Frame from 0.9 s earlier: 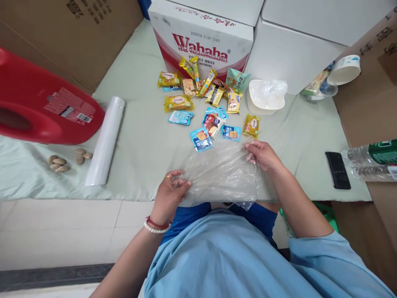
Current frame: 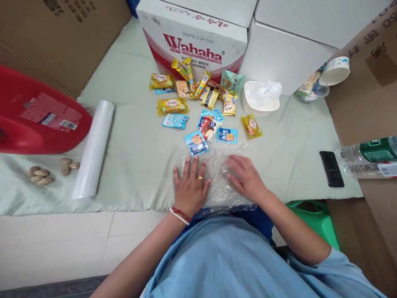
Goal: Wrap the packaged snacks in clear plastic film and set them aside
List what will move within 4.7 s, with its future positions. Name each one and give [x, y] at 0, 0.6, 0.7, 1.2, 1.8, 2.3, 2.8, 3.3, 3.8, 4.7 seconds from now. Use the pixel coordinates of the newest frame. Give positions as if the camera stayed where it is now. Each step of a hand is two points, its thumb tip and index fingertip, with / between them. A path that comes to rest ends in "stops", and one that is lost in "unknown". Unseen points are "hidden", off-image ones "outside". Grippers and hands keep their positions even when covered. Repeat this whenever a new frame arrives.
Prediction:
clear plastic film sheet: [218, 178] [219, 189] [221, 182] [216, 174] [215, 179] [216, 178] [216, 178] [217, 177] [215, 176] [213, 179]
yellow snack packet with black stripe: [210, 98] [210, 98] [210, 98] [207, 100] [220, 150] [221, 166] [222, 161] [214, 165] [214, 165] hidden
brown snack packet: [214, 85] [214, 85] [214, 85] [214, 85] [214, 85] [214, 85] [214, 85] [214, 85] [213, 112] [212, 165]
blue biscuit packet: [197, 144] [191, 140] [203, 127] [218, 120] stops
red and white snack packet: [209, 127] [209, 127] [219, 109] [227, 108] [236, 108] stops
left hand: [206, 177]/[203, 161] [197, 190]/[197, 171] [197, 188]/[197, 170] [194, 167]/[196, 152] [196, 171]/[195, 154] [195, 170]/[193, 154] unknown
right hand: [236, 169]/[231, 160] [189, 148]/[185, 145] [198, 137]/[193, 131] [208, 100]/[202, 101] [215, 145]/[218, 145] [217, 166]/[214, 156] [218, 168]/[214, 154] [216, 109]/[216, 101] unknown

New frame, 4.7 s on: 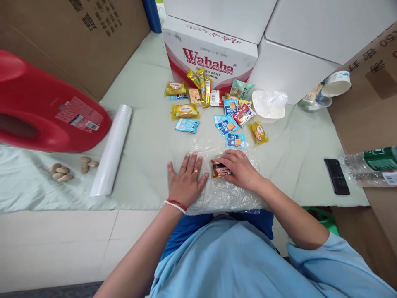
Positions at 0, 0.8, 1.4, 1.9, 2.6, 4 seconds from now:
clear plastic film sheet: [222, 182] [222, 183] [223, 180] [222, 176] [222, 168] [229, 172]
brown snack packet: [221, 169] [220, 170] [224, 171] [224, 171] [224, 171] [228, 175]
left hand: [205, 174]/[203, 157] [206, 173]/[202, 157] [192, 183]/[206, 174] [188, 199]/[196, 184] [195, 171]/[193, 158] [226, 171]/[232, 170]
right hand: [223, 175]/[214, 160] [217, 183]/[214, 160] [240, 212]/[236, 196] [249, 183]/[246, 186] [251, 163]/[245, 161] [228, 146]/[231, 145]

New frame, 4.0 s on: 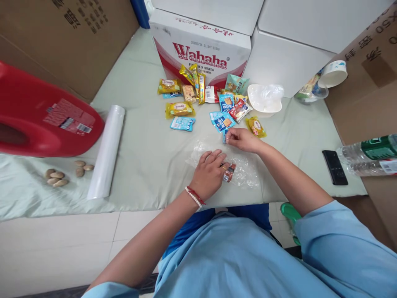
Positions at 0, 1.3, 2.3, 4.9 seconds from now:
clear plastic film sheet: [228, 168] [215, 166] [232, 164] hidden
brown snack packet: [227, 171] [212, 164] [232, 167] hidden
clear plastic film sheet: [272, 93] [272, 93] [272, 93] [278, 82]
left hand: [224, 167]/[231, 166] [205, 160]/[201, 165] [227, 167]/[231, 164] unknown
right hand: [226, 142]/[229, 142] [215, 174]/[204, 170] [234, 170]/[232, 170] [279, 85]/[282, 86]

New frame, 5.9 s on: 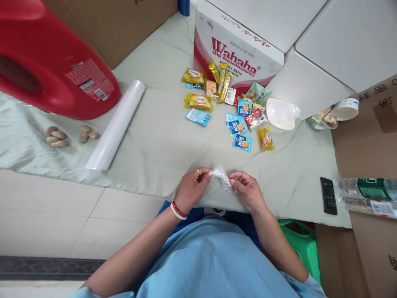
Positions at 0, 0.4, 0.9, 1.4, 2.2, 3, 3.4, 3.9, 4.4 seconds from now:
clear plastic film sheet: [220, 176] [229, 179] [220, 185] [229, 193] [228, 184] [232, 178] [227, 173] [231, 171] [231, 175]
left hand: [211, 173]/[212, 175] [219, 168]/[213, 173] [214, 163]/[212, 176] unknown
right hand: [231, 179]/[231, 176] [240, 179]/[239, 178] [225, 196]/[222, 191] [248, 178]/[247, 180] [241, 184]/[241, 178] [242, 165]/[243, 161] [238, 148]/[238, 148] [234, 146]/[232, 146] [239, 156]/[235, 157]

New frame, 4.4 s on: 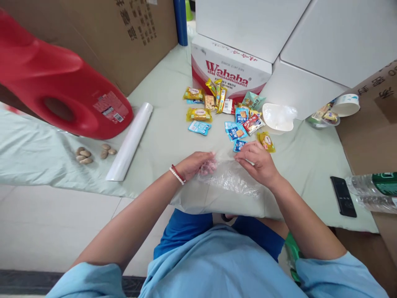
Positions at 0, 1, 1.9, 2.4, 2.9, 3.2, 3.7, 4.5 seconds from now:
clear plastic film sheet: [230, 175] [221, 185] [222, 179] stops
clear packet of orange crackers: [210, 102] [210, 102] [210, 102] [210, 102] [208, 103] [234, 121] [224, 171] [240, 161]
yellow stick snack: [221, 100] [221, 100] [221, 100] [225, 98] [234, 108] [242, 116] [230, 161] [245, 160]
left hand: [218, 151]/[213, 162] [192, 151]/[186, 148] [207, 164]/[206, 148] [207, 165]/[207, 149] [207, 165]/[206, 148] [207, 164]/[206, 149] [207, 164]/[205, 149] [203, 163]/[202, 149]
right hand: [238, 158]/[233, 159] [202, 231]/[198, 228] [240, 129]/[237, 128] [222, 99]/[226, 95] [204, 105]/[212, 103] [235, 118]/[239, 122] [229, 170]/[236, 171] [242, 168]/[239, 155]

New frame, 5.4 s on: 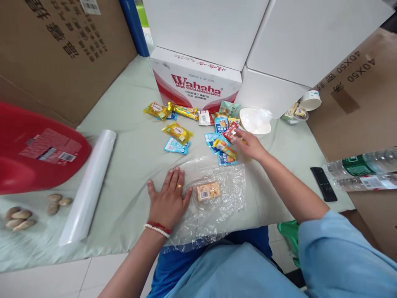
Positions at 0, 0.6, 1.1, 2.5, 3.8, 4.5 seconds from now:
yellow snack packet with black stripe: [234, 123] [238, 115] [210, 188] [216, 186] [212, 194] [212, 194]
right hand: [236, 136]/[234, 131] [238, 121]/[240, 118] [227, 185]/[223, 190] [214, 196]/[208, 178] [223, 232]/[214, 227] [228, 191]/[227, 193]

